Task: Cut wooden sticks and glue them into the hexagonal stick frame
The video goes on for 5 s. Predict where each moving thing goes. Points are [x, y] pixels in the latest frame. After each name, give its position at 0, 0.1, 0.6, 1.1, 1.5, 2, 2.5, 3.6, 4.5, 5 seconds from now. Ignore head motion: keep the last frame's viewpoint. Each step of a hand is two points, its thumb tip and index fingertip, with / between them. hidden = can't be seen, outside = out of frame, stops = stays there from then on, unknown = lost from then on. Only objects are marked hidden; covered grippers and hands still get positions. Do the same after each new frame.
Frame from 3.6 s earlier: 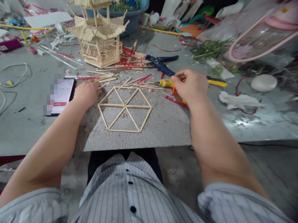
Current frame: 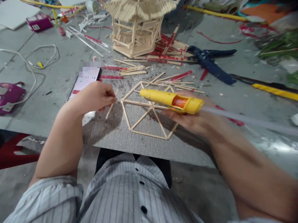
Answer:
yellow hot glue gun: hidden [173, 102] [154, 111] [148, 114] [146, 115] [145, 115] [145, 115] [145, 116] [160, 112] [152, 115]
short wooden stick: [111, 107] [114, 98] [115, 91] [120, 67] [118, 70] [121, 75] [121, 75] [122, 83] [123, 78] [121, 88]
left hand: [114, 102]/[112, 104] [114, 98]/[114, 97] [111, 86]/[117, 83] [119, 77]/[119, 79] [118, 84]/[117, 88] [120, 87]/[120, 89] [120, 87]/[118, 91] [121, 91]/[121, 93] [121, 89]/[121, 94] [115, 96]/[118, 98]

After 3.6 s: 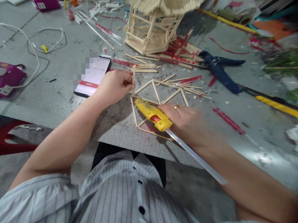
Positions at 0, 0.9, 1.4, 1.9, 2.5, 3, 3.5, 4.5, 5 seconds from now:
yellow hot glue gun: [153, 115] [173, 111] [164, 114] [159, 114] stops
short wooden stick: [134, 77] [137, 72] [130, 83] [128, 90] [131, 87] [129, 86] [130, 95] [135, 98] [135, 98]
left hand: [131, 86]/[130, 89] [133, 83]/[131, 89] [123, 90]/[125, 94] [122, 96]/[121, 101] [129, 95]/[123, 99] [124, 94]/[122, 99] [134, 105]/[121, 105] [139, 108]/[127, 105] [139, 107]/[126, 103]
right hand: [159, 114]/[157, 112] [173, 110]/[170, 105] [168, 115]/[165, 109] [161, 114]/[159, 109] stops

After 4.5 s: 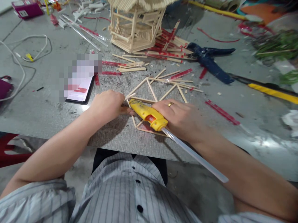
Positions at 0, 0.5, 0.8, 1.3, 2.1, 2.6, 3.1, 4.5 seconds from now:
yellow hot glue gun: [149, 115] [149, 114] [149, 114] [149, 114] [172, 108] [195, 98] [188, 89] [181, 90]
short wooden stick: [126, 99] [126, 99] [126, 99] [126, 99] [118, 86] [121, 85] [126, 110] [133, 113]
left hand: [130, 109]/[119, 106] [130, 108]/[118, 105] [131, 108]/[118, 105] [130, 109]/[118, 106] [120, 97]/[122, 102] [129, 86]/[127, 88] [121, 113]/[129, 106] [133, 117]/[133, 115]
right hand: [155, 111]/[153, 109] [157, 111]/[154, 110] [158, 111]/[155, 110] [154, 112]/[154, 110] [167, 124]/[171, 121] [192, 114]/[182, 111] [189, 97]/[173, 101] [178, 97]/[167, 101]

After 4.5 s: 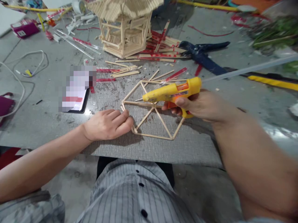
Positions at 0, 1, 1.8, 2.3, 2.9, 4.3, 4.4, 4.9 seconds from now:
yellow hot glue gun: [174, 92] [173, 92] [173, 92] [173, 93] [173, 93] [170, 118] stops
left hand: [129, 123]/[129, 121] [127, 119]/[130, 116] [126, 118]/[130, 115] [126, 119]/[130, 116] [125, 118]/[130, 115] [124, 119]/[129, 118] stops
right hand: [170, 100]/[162, 104] [170, 101]/[164, 106] [168, 101]/[157, 102] [169, 100]/[158, 102] [168, 102]/[158, 103] [172, 133]/[159, 128] [172, 133]/[159, 128] [171, 135]/[162, 132]

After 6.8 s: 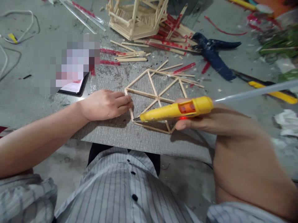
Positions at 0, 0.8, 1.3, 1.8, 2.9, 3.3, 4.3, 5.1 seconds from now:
yellow hot glue gun: [178, 110] [166, 150] [165, 150] [196, 133] [213, 106] [253, 56] [199, 110] [211, 90]
short wooden stick: hidden hidden hidden hidden hidden hidden [131, 56] [140, 86]
left hand: [125, 108]/[129, 108] [126, 105]/[129, 107] [123, 106]/[129, 108] [118, 95]/[127, 97] [117, 98]/[126, 100] [113, 69]/[115, 68] [120, 58]/[122, 61] [137, 88]/[134, 91]
right hand: [177, 129]/[166, 122] [178, 142]/[169, 141] [177, 140]/[168, 139] [175, 144]/[177, 130] [200, 120]/[192, 116] [272, 33]/[224, 61] [201, 134]/[186, 120] [202, 102]/[193, 97]

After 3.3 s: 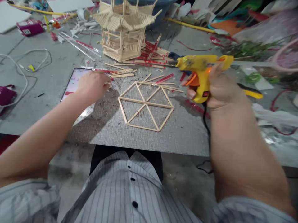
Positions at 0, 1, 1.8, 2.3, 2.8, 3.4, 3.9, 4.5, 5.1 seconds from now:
yellow hot glue gun: [203, 69] [170, 109] [182, 94] [178, 96] [177, 97] [180, 96] [164, 118] [158, 117] [170, 108]
short wooden stick: hidden [123, 74] [130, 95] [131, 103] [133, 106] [135, 103] [133, 102] stops
left hand: [109, 85]/[110, 84] [114, 76]/[116, 78] [127, 98]/[125, 99] [132, 101]/[129, 105] [136, 101]/[131, 106] [138, 98]/[132, 103] stops
right hand: [206, 56]/[188, 73] [170, 124]/[167, 119] [176, 103]/[173, 101] [171, 108]/[167, 102] [169, 109]/[165, 103] [172, 108]/[169, 104] [157, 135]/[162, 126] [152, 131]/[160, 125] [163, 123]/[168, 116]

